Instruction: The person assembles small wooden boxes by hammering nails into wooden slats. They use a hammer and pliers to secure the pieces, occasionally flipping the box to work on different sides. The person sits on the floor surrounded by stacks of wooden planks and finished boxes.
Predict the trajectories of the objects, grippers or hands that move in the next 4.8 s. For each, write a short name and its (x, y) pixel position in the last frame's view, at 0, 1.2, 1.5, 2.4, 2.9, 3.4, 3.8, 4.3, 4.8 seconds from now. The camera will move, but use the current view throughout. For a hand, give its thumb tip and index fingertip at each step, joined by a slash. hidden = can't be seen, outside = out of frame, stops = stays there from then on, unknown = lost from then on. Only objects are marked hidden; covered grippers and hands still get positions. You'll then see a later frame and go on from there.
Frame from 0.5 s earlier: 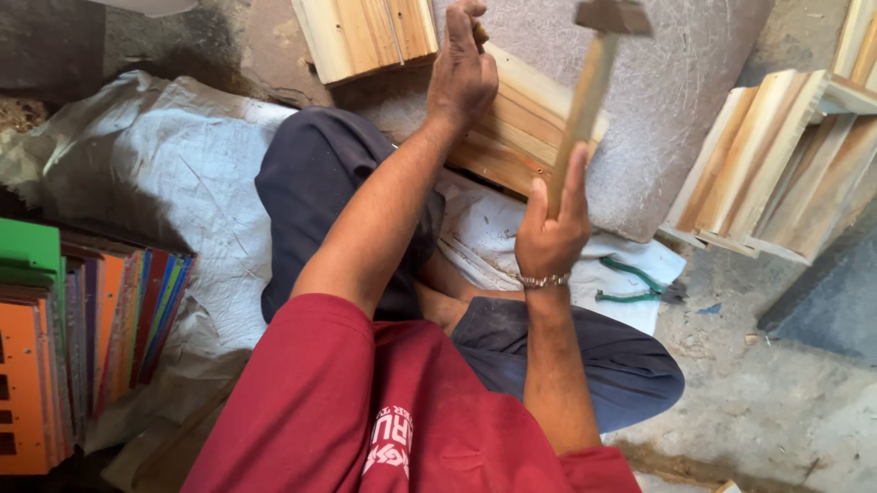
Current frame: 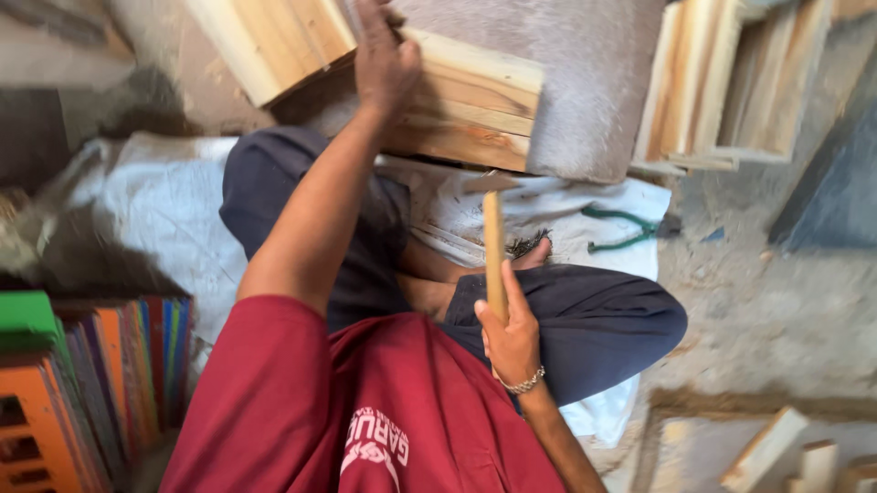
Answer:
hammer with wooden handle: (493, 246) (561, 162) (561, 144) (570, 161) (570, 161) (577, 150) (583, 154) (612, 118) (648, 110)
left hand: (405, 39)/outside (517, 274)/(515, 268) (498, 254)/(500, 247) (533, 91)/(535, 85) (545, 83)/(551, 74) (545, 84)/(553, 76) (545, 92)/(562, 37) (549, 91)/(551, 15) (548, 91)/(552, 12)
right hand: (477, 302)/(502, 258) (568, 206)/(595, 170) (559, 207)/(594, 175) (511, 142)/(540, 110) (537, 130)/(551, 110) (573, 186)/(597, 177) (574, 181)/(597, 156) (598, 191)/(634, 150) (627, 186)/(677, 145)

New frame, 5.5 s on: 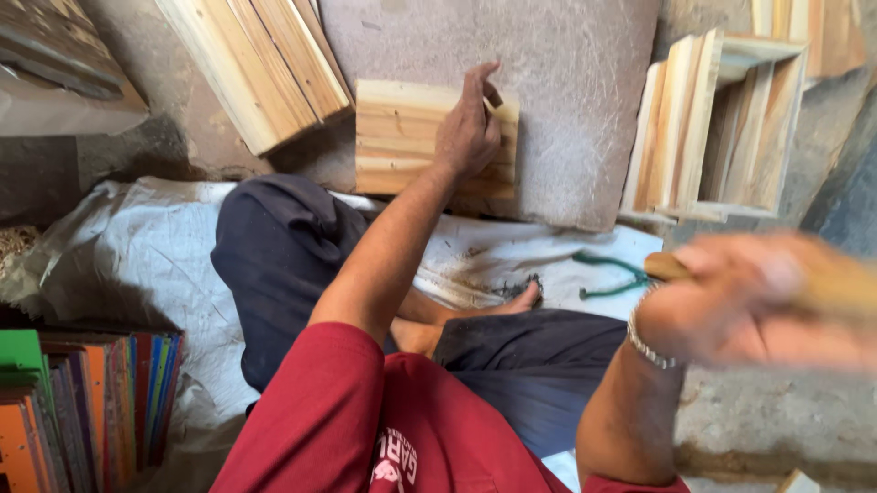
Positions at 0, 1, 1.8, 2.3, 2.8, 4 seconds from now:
hammer with wooden handle: (809, 285) (569, 192) (570, 192) (560, 192) (566, 192) (575, 175)
left hand: (486, 115)/(491, 60) (509, 261)/(508, 254) (511, 272)/(509, 267) (508, 149)/(509, 142) (512, 138)/(513, 136) (512, 144)/(507, 87)
right hand: (636, 250)/(686, 233) (545, 225)/(578, 199) (544, 226)/(578, 200) (546, 225)/(574, 199) (562, 216)/(579, 190) (557, 259)/(589, 225)

